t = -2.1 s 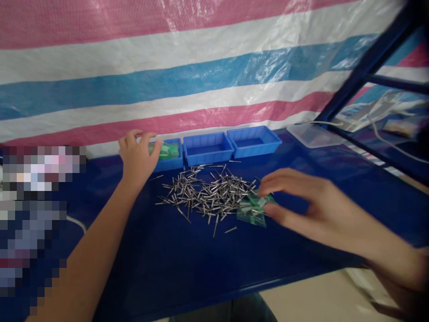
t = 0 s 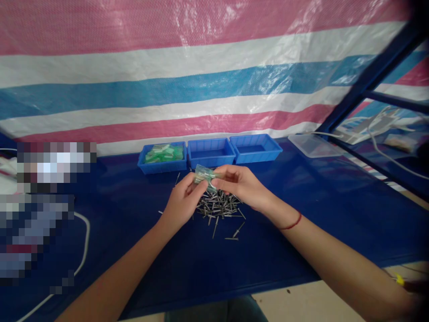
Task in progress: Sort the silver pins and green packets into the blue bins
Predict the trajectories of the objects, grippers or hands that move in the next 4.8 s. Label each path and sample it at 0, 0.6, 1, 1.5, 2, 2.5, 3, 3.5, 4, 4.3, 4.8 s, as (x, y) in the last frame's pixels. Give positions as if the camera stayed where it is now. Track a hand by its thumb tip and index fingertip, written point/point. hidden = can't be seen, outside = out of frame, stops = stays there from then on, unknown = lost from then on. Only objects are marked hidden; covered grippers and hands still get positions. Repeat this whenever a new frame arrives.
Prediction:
green plastic packet: (205, 179) (202, 181) (214, 182) (165, 151) (163, 153) (163, 153) (163, 153) (163, 153) hidden hidden hidden
green plastic packet: hidden hidden hidden hidden (234, 174) (220, 173) (209, 188) (209, 195) (166, 152) stops
pile of silver pins: (218, 203) (218, 203) (218, 203) (218, 203) (218, 203) (218, 203) (218, 203) (218, 203) (218, 203) (218, 203) (214, 194)
left hand: (209, 184)/(207, 187) (205, 183)/(205, 182) (206, 189)/(214, 177) (163, 146)/(162, 143) (192, 175)/(194, 170) (208, 188)/(205, 172) (202, 189)/(211, 184) (202, 178)/(199, 171) (156, 146)/(153, 144) (177, 209)/(170, 185) (203, 209)/(187, 175)
right hand: (212, 183)/(213, 178) (218, 177)/(215, 176) (217, 176)/(221, 173) (222, 170)/(225, 158) (234, 178)/(236, 174) (230, 168)/(227, 175) (215, 177)/(215, 195) (218, 193)/(209, 192) (229, 172)/(228, 153) (246, 197)/(247, 165) (233, 193)/(234, 169)

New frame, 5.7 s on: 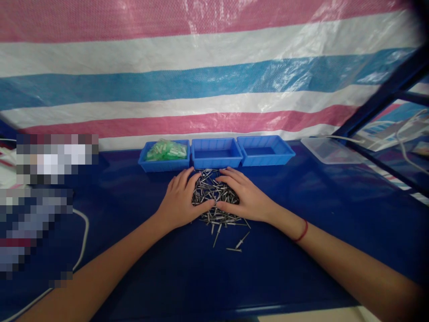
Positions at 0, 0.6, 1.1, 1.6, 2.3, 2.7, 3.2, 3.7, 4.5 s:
pile of silver pins: (214, 195) (213, 212) (206, 197) (204, 199) (204, 191) (216, 192) stops
left hand: (212, 203)/(201, 175) (214, 255)/(216, 188) (215, 209)/(214, 180) (223, 214)/(210, 178) (214, 201)/(205, 174) (220, 210)/(215, 183) (217, 208)/(215, 184) (215, 205)/(214, 182) (211, 195)/(212, 174)
right hand: (218, 208)/(217, 182) (231, 260)/(211, 201) (215, 201)/(211, 195) (214, 195)/(209, 179) (211, 187)/(203, 182) (214, 166)/(209, 158) (224, 159)/(221, 152) (237, 158)/(240, 152) (224, 185)/(218, 183)

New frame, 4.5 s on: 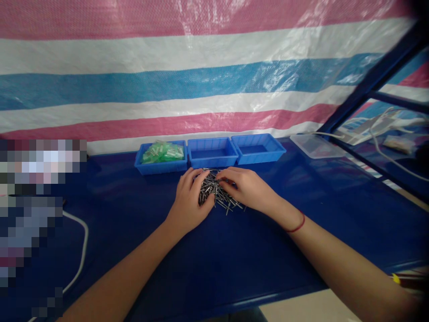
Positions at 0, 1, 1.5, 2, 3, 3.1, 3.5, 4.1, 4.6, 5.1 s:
silver pin: hidden (206, 187) (208, 187) (213, 151) stops
silver pin: hidden hidden hidden hidden (207, 188) (206, 188) (205, 190) (222, 155) (223, 152) (223, 152)
left hand: (211, 194)/(210, 173) (203, 192)/(204, 189) (204, 192)/(208, 187) (207, 203)/(210, 202) (207, 197)/(203, 191) (209, 198)/(204, 191) (212, 197)/(211, 198) (205, 194)/(204, 179) (209, 205)/(211, 200) (214, 203)/(215, 204)
right hand: (223, 183)/(217, 181) (211, 189)/(208, 186) (213, 189)/(216, 186) (222, 162)/(222, 151) (208, 191)/(207, 192) (209, 191)/(208, 192) (210, 195)/(205, 192) (221, 165)/(217, 174) (224, 165)/(220, 170) (221, 174)/(218, 179)

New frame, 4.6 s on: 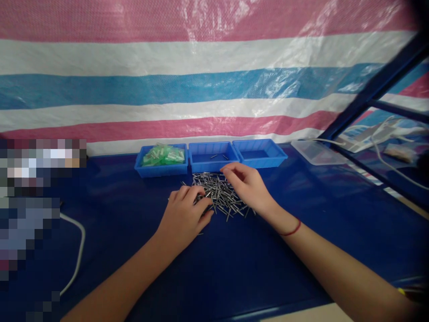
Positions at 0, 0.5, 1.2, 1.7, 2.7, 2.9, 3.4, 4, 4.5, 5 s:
silver pin: hidden hidden (208, 194) (208, 193) (225, 157) hidden hidden hidden hidden hidden
silver pin: hidden hidden hidden hidden hidden hidden hidden (209, 192) (208, 192) (231, 156)
left hand: (209, 210)/(212, 205) (215, 208)/(216, 210) (210, 198)/(210, 197) (209, 198)/(209, 198) (208, 211)/(207, 208) (208, 209)/(208, 206) (209, 202)/(210, 203) (210, 199)/(211, 198) (205, 197)/(204, 196) (228, 230)/(223, 218)
right hand: (225, 170)/(222, 174) (223, 179)/(219, 184) (213, 196)/(209, 195) (215, 196)/(206, 193) (229, 168)/(225, 171) (226, 173)/(222, 175) (222, 187)/(217, 188) (212, 194)/(211, 194) (214, 194)/(207, 195) (235, 157)/(229, 160)

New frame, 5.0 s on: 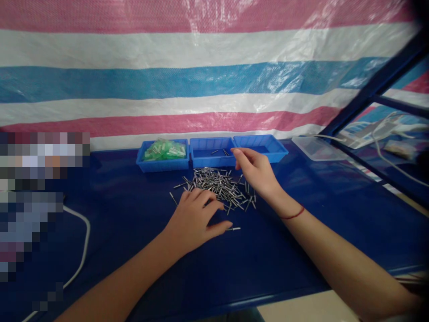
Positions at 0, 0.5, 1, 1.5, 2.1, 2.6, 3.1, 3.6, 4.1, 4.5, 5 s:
left hand: (228, 223)/(223, 212) (220, 212)/(222, 212) (212, 194)/(212, 194) (207, 193)/(208, 191) (206, 191)/(210, 190) (216, 202)/(222, 195) (214, 201)/(223, 198) (218, 202)/(219, 202) (210, 193)/(211, 192) (212, 194)/(211, 193) (209, 191)/(206, 189)
right hand: (235, 152)/(229, 156) (230, 166)/(225, 169) (213, 187)/(221, 202) (212, 188)/(212, 196) (214, 194)/(214, 189) (227, 159)/(229, 148) (230, 162)/(232, 153) (224, 173)/(223, 168) (213, 185)/(213, 186) (214, 189)/(212, 192) (218, 192)/(212, 192)

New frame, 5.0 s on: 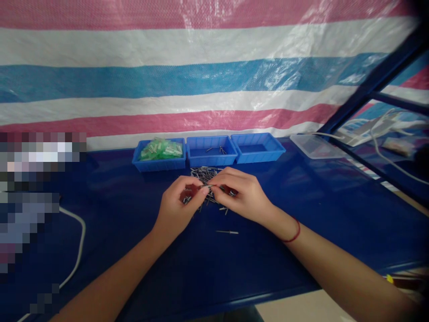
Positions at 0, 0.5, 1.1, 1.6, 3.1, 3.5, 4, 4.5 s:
silver pin: (208, 185) (224, 150) hidden hidden hidden hidden hidden hidden
silver pin: hidden hidden hidden hidden (206, 182) (208, 188) (221, 150) hidden
left hand: (205, 191)/(202, 189) (206, 197)/(211, 191) (214, 202)/(214, 202) (215, 203)/(214, 203) (200, 188)/(202, 185) (205, 191)/(208, 192) (208, 199)/(215, 195) (215, 201)/(217, 199)
right hand: (214, 191)/(207, 192) (229, 150)/(224, 162) (220, 172)/(214, 174) (215, 182)/(210, 186) (209, 188)/(210, 189) (211, 192)/(217, 194) (226, 156)/(225, 144) (222, 169)/(218, 160)

